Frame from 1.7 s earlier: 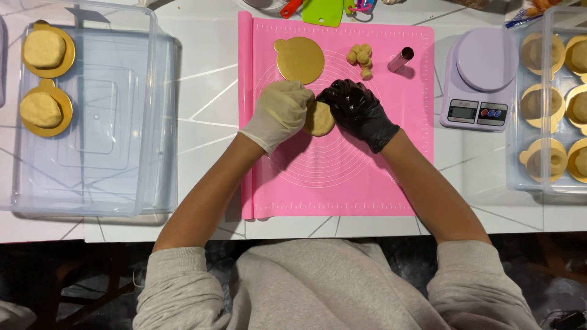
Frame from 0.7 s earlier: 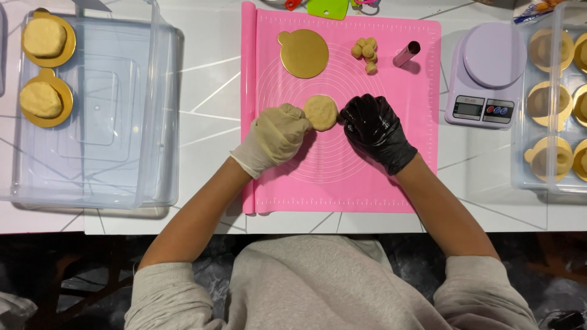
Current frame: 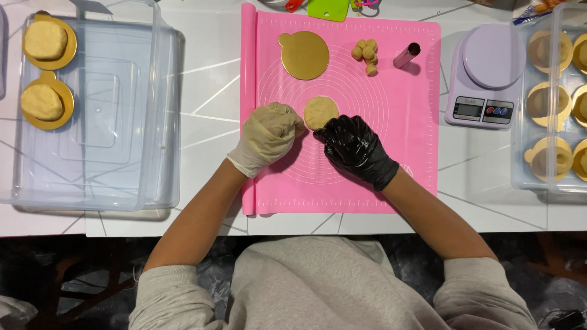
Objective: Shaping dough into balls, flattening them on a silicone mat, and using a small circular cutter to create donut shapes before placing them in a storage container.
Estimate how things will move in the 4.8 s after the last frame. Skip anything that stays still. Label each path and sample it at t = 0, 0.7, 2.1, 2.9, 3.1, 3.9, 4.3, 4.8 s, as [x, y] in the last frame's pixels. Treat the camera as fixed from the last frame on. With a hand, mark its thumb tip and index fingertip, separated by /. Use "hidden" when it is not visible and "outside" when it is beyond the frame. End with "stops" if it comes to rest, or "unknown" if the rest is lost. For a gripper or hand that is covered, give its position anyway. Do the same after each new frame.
left hand: [297, 129]/[300, 126] [306, 140]/[319, 126] [291, 113]/[297, 99] [303, 126]/[304, 116] [295, 109]/[300, 104] [290, 118]/[302, 116] [306, 129]/[300, 134] [310, 133]/[305, 133]
right hand: [327, 138]/[321, 128] [353, 121]/[339, 108] [312, 142]/[314, 110] [341, 115]/[329, 94] [347, 110]/[332, 97] [347, 120]/[344, 111] [341, 128]/[346, 126] [327, 141]/[328, 135]

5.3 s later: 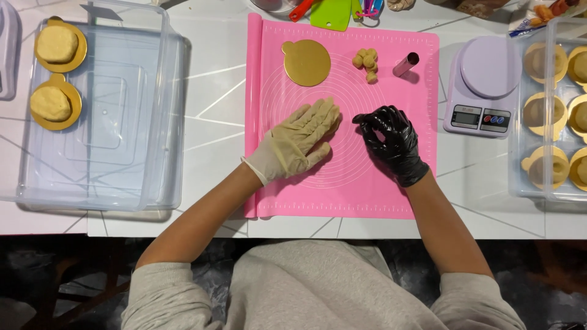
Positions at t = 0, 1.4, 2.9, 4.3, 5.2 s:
round dough piece: hidden [314, 119] [320, 116] [322, 120] [326, 114]
left hand: [328, 148]/[337, 113] [275, 79]/[297, 59] [324, 147]/[333, 107] [312, 143]/[317, 113] [297, 127]/[304, 98]
right hand: [360, 123]/[355, 119] [312, 153]/[315, 118] [322, 164]/[323, 130] [326, 150]/[326, 113] [304, 161]/[308, 118]

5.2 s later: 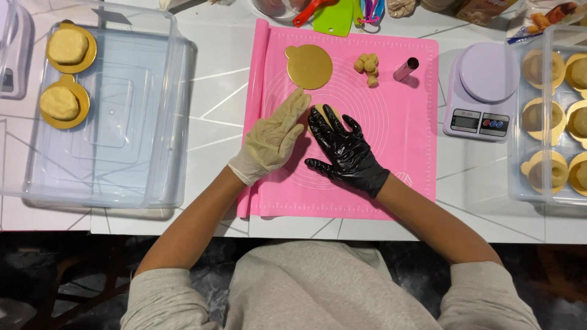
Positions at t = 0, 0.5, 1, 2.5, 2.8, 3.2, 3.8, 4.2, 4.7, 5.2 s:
metal tube cutter: [406, 69] [406, 69] [406, 69] [325, 114] [325, 114] [326, 114] hidden hidden hidden [327, 115]
left hand: [299, 129]/[306, 101] [320, 119]/[329, 100] [317, 157]/[328, 135] [294, 85]/[304, 83] [296, 87]/[306, 86] [290, 84]/[300, 80] [295, 86]/[305, 84] [296, 85]/[306, 82] [288, 83]/[300, 83] [281, 78]/[295, 77]
right hand: [306, 163]/[309, 121] [335, 161]/[329, 151] [377, 112]/[375, 106] [323, 121]/[319, 106] [330, 116]/[323, 106] [330, 116]/[323, 104] [323, 119]/[316, 101] [325, 118]/[319, 108] [321, 123]/[319, 106] [339, 117]/[328, 104]

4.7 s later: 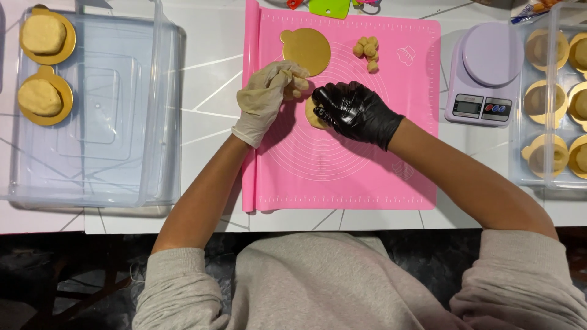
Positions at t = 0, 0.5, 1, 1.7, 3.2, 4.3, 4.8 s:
right hand: [321, 112]/[319, 94] [341, 106]/[329, 92] [334, 104]/[334, 105] [327, 103]/[331, 84] [326, 111]/[324, 103] [327, 111]/[330, 106] [323, 115]/[329, 105]

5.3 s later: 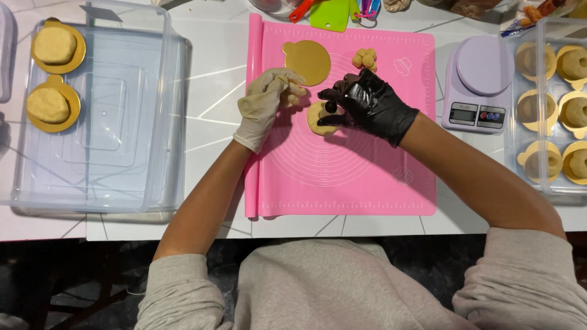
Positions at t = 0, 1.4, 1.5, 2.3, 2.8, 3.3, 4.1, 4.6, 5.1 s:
metal tube cutter: [328, 109] [328, 114] [328, 114] [326, 111] [328, 113] [328, 112] [358, 92] [368, 91] [382, 94]
right hand: [342, 88]/[346, 94] [324, 121]/[320, 103] [325, 117]/[320, 106] [328, 110]/[336, 103] [324, 117]/[335, 104] [322, 119]/[331, 107] [362, 80]/[363, 70] [377, 76]/[379, 78] [380, 92]/[388, 87]

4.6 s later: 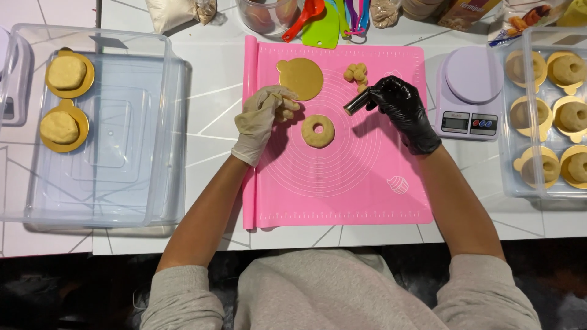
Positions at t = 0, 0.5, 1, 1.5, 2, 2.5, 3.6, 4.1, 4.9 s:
metal tube cutter: [359, 102] [373, 105] [379, 102] [383, 104] [386, 104] [390, 105] [391, 109] [404, 94] [397, 77]
small dough plug: hidden hidden hidden hidden [373, 104] [378, 108] [379, 111] [378, 116] [378, 116]
right hand: [366, 87]/[369, 90] [371, 103]/[378, 98] [376, 100]/[382, 100] [385, 100]/[389, 100] [384, 99]/[379, 102] [382, 102]/[384, 102] [382, 110]/[383, 111] [388, 94]/[389, 95] [407, 72]/[407, 75]

